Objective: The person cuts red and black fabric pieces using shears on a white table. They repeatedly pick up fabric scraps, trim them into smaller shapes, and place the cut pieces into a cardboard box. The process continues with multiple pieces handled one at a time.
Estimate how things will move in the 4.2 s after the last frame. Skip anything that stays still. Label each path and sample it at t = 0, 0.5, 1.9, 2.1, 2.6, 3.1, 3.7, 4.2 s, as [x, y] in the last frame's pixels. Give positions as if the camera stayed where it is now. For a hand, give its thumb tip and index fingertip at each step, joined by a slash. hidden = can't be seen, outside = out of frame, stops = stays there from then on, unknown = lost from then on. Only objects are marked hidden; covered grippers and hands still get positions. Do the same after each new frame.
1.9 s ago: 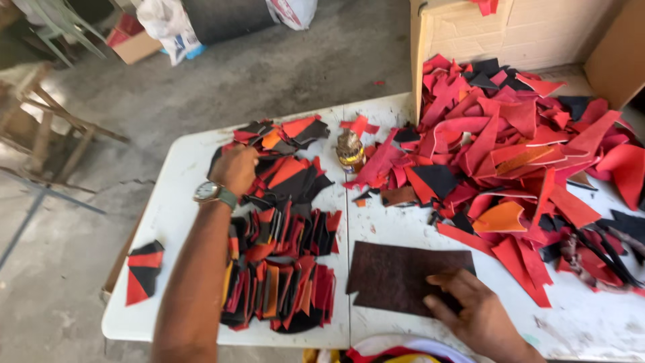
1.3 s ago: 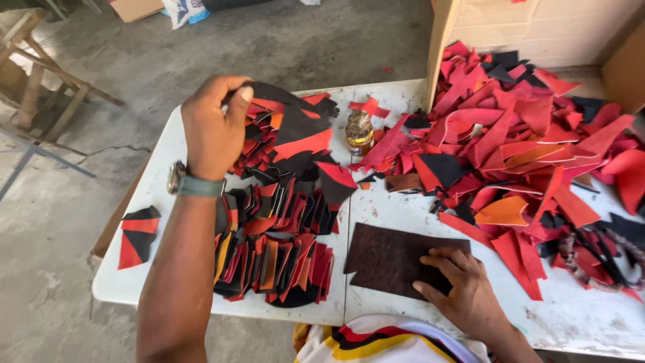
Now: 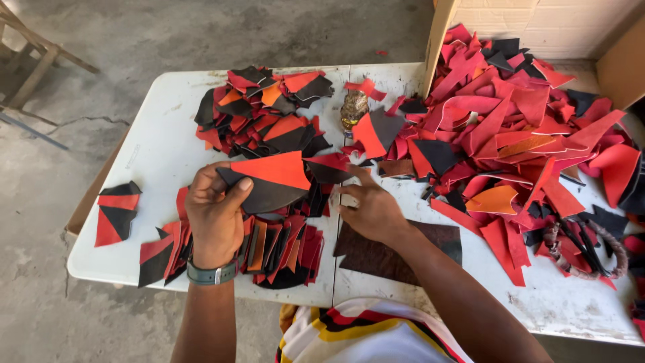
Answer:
red and black two-triangle patch: [267, 182] [298, 192] [375, 230] [368, 230] [372, 235] [377, 239] [389, 245] [405, 242]
large shears with wrapped handles: [579, 242] [579, 242] [579, 242] [585, 242] [627, 234] [613, 278] [509, 301] [473, 318]
crimson and black patch: [329, 167] [385, 147] [405, 152] stops
left hand: [249, 182]/[233, 165] [270, 195]/[257, 179] [352, 220]/[347, 210] [344, 215]/[339, 208] [348, 223]/[340, 216] [353, 228]/[342, 220] [396, 240]/[388, 221] [409, 234]/[419, 219]
right hand: [340, 212]/[342, 187] [384, 195]/[388, 165] [589, 263]/[612, 247] [576, 251]/[591, 237] [619, 267]/[617, 249] [614, 283]/[613, 258] [509, 308]/[496, 313] [447, 314]/[457, 315]

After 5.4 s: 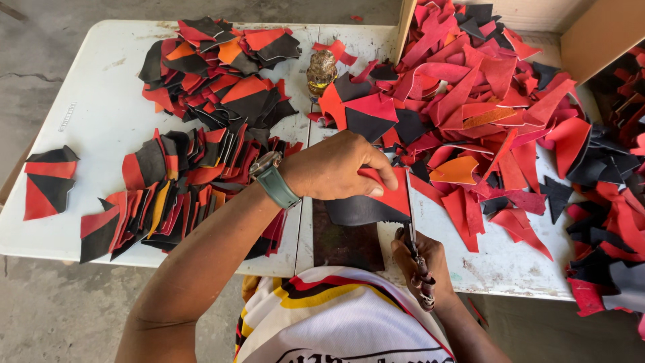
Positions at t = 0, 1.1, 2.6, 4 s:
red and black two-triangle patch: [373, 200] [340, 203] [343, 203] [327, 226]
large shears with wrapped handles: [414, 247] [421, 205] [438, 216] [437, 218]
left hand: [377, 196]/[387, 184] [342, 195]/[344, 183] [346, 196]/[349, 181] [332, 216]/[334, 201]
right hand: [395, 248]/[405, 258] [423, 221]/[435, 200] [441, 311]/[437, 300] [451, 252]/[461, 229]

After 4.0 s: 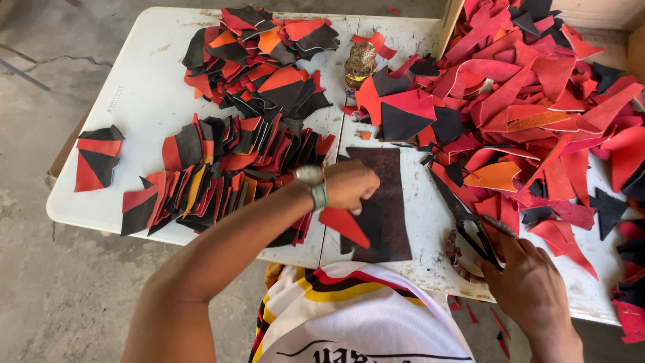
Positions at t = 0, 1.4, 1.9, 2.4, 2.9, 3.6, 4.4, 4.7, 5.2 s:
red and black two-triangle patch: [353, 222] [409, 185] [412, 184] [417, 201] [378, 213] [375, 206] [366, 210] stops
large shears with wrapped handles: [470, 224] [460, 253] [455, 247] [460, 250] [483, 243] [477, 246] stops
thin black fabric offcut: hidden hidden hidden hidden hidden hidden [458, 306] [543, 328] hidden
left hand: [359, 212]/[361, 197] [423, 167]/[424, 158] [425, 161]/[426, 152] [443, 176]/[433, 172] [387, 197]/[391, 187] [381, 188]/[373, 174] [436, 317]/[443, 310] [383, 272]/[399, 263] [372, 283]/[389, 282]
right hand: [483, 262]/[496, 238] [431, 249]/[443, 255] [432, 244]/[446, 265] [432, 238]/[444, 259] [482, 261]/[489, 272] [409, 269]/[420, 238] [470, 309]/[456, 300] [540, 327]/[541, 332] [486, 293]/[484, 276]

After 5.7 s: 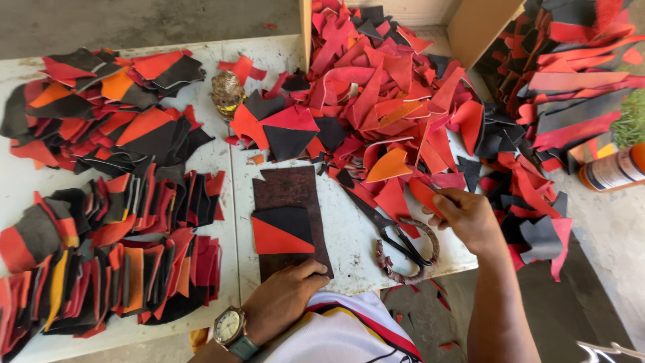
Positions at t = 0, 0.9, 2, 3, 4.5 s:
long red fabric strip: [425, 197] [481, 186] stops
handful of red fabric scraps: hidden hidden hidden [329, 25] [401, 21]
right hand: [437, 196]/[431, 198] [490, 206]/[515, 196] [354, 134]/[354, 92] [337, 50]/[320, 24] [402, 26]/[414, 5]

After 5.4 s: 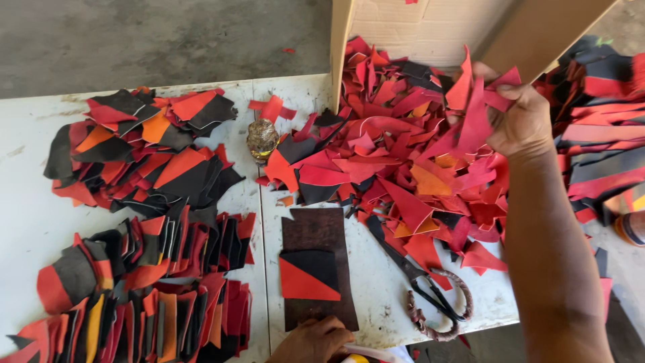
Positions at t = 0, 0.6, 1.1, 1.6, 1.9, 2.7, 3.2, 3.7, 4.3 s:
red and black two-triangle patch: [309, 275] [309, 275] [309, 275] [309, 275] [309, 275] [314, 279] [315, 288] [330, 310] [330, 310]
large shears with wrapped handles: [421, 279] [421, 279] [421, 279] [421, 279] [421, 279] [421, 279] [421, 279] [421, 279] [446, 296]
small crimson fabric strip: hidden hidden [367, 144] [377, 160] [372, 246] [351, 262] [353, 285] [377, 328] [373, 237]
left hand: [346, 356]/[348, 340] [342, 351]/[353, 341] [342, 362]/[353, 343] [345, 356]/[356, 340] [345, 357]/[355, 347] [320, 333]/[320, 309] [324, 338]/[325, 312] [360, 330]/[357, 325] [371, 253]/[373, 233]
right hand: [508, 87]/[473, 70] [386, 152]/[389, 142] [375, 166]/[381, 162] [399, 169]/[393, 160] [385, 228]/[373, 222] [366, 285]/[367, 278] [365, 304]/[361, 296] [412, 328]/[414, 316] [413, 324]/[428, 329]

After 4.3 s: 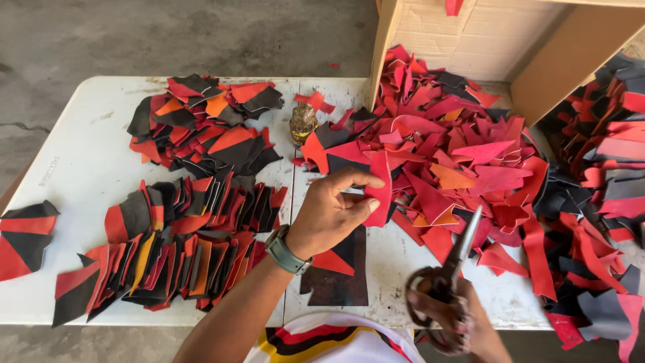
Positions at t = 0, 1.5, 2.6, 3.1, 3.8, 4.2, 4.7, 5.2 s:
red and black two-triangle patch: [335, 257] [335, 257] [335, 257] [335, 257] [320, 244] stops
large shears with wrapped handles: [448, 277] [409, 261] [444, 250] [426, 261] stops
small crimson fabric strip: [378, 189] [420, 180] [396, 195] [379, 237] [354, 261] [357, 261] [350, 266] [458, 248]
left hand: [374, 202]/[379, 185] [415, 205]/[424, 171] [377, 199]/[384, 182] [369, 233]/[377, 222] [330, 287]/[336, 267] [331, 289]/[337, 269] [322, 286]/[329, 265] [318, 282]/[324, 264]
right hand: [412, 298]/[427, 307] [386, 256]/[398, 273] [449, 260]/[454, 266] [375, 246]/[377, 248] [353, 260]/[367, 242] [372, 268]/[380, 244] [356, 251]/[362, 243] [459, 210]/[472, 187]

